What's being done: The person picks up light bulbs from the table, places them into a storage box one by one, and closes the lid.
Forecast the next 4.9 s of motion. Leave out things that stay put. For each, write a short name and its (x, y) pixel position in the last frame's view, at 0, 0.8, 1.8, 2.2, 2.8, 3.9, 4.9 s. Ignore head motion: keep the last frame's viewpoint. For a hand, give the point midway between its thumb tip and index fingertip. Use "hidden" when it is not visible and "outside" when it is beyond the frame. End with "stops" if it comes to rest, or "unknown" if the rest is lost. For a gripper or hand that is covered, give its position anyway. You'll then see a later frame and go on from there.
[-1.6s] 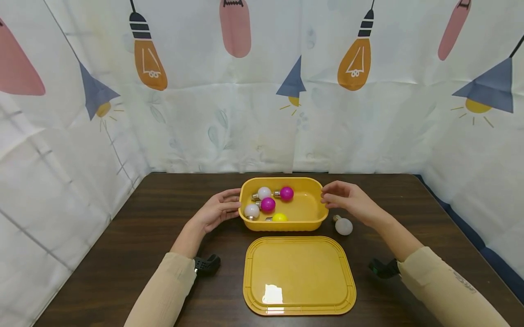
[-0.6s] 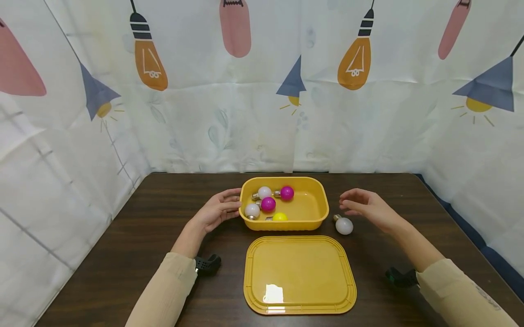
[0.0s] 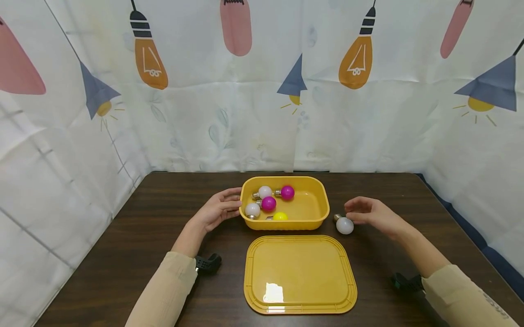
white light bulb: (344, 225) (344, 225) (343, 223) (344, 220) (345, 215) (345, 204) (340, 197)
right hand: (341, 213) (339, 224) (338, 222) (339, 220) (340, 216) (340, 204) (337, 197)

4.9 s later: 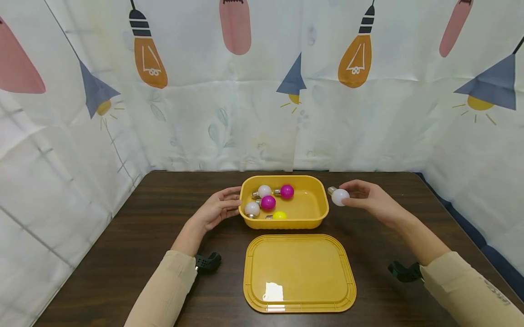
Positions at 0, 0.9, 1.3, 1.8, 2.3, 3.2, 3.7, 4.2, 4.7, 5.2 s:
white light bulb: (339, 196) (329, 194) (323, 193) (319, 192) (315, 193) (308, 194) (304, 195) (298, 195) (295, 197) (292, 198)
right hand: (336, 196) (324, 195) (318, 194) (314, 193) (309, 193) (302, 195) (297, 194) (292, 196) (288, 197) (285, 199)

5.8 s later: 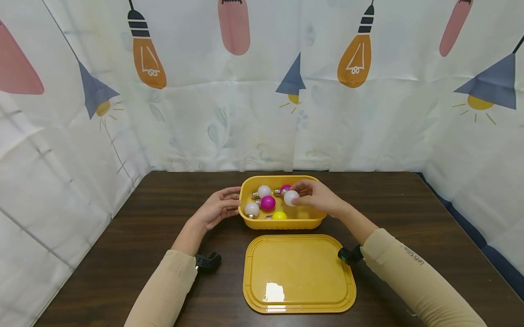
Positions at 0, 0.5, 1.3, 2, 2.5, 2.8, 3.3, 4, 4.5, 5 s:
left hand: (232, 195) (233, 195) (233, 195) (233, 195) (233, 194) (233, 194) (234, 194) (232, 193) (230, 201) (227, 209)
right hand: (283, 198) (283, 195) (278, 201) (277, 204) (277, 205) (277, 206) (281, 198) (287, 189) (307, 193) (324, 199)

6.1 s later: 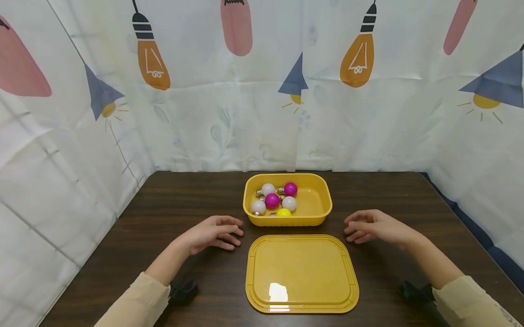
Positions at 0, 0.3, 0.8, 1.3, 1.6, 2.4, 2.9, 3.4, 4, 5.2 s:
yellow plastic box lid: (301, 272) (301, 272) (301, 272) (301, 272) (299, 270) (297, 266) (297, 265) (297, 264) (297, 262) (304, 258)
left hand: (231, 228) (231, 233) (234, 240) (236, 240) (236, 240) (241, 241) (241, 246) (242, 246) (242, 243) (246, 250)
right hand: (343, 226) (343, 231) (345, 241) (344, 241) (344, 240) (342, 237) (341, 236) (340, 238) stops

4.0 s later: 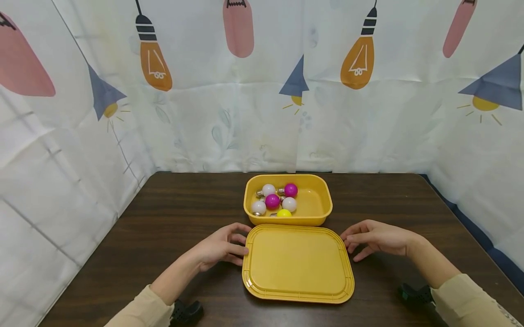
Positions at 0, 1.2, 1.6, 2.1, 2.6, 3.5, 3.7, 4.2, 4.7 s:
yellow plastic box lid: (297, 263) (305, 258) (305, 255) (303, 242) (300, 231) (298, 217) (297, 213) (295, 206) (294, 202)
left hand: (242, 243) (246, 250) (246, 248) (244, 234) (242, 223) (240, 209) (239, 206) (239, 200) (237, 195)
right hand: (338, 242) (340, 240) (342, 237) (341, 225) (339, 215) (338, 208) stops

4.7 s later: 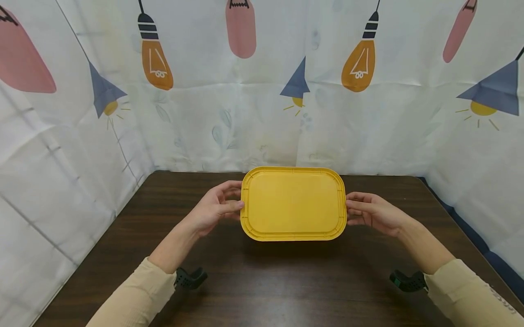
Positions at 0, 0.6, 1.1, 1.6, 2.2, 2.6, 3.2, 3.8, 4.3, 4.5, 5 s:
yellow plastic box lid: (294, 203) (292, 203) (294, 197) (298, 198) (302, 195) (302, 196) (304, 203) stops
left hand: (237, 196) (238, 195) (237, 194) (239, 197) (239, 198) (239, 203) (243, 206) (244, 214) (244, 213) (244, 210) (237, 199)
right hand: (339, 207) (342, 204) (343, 203) (346, 203) (349, 201) (346, 201) (341, 201) (338, 202) (339, 200) stops

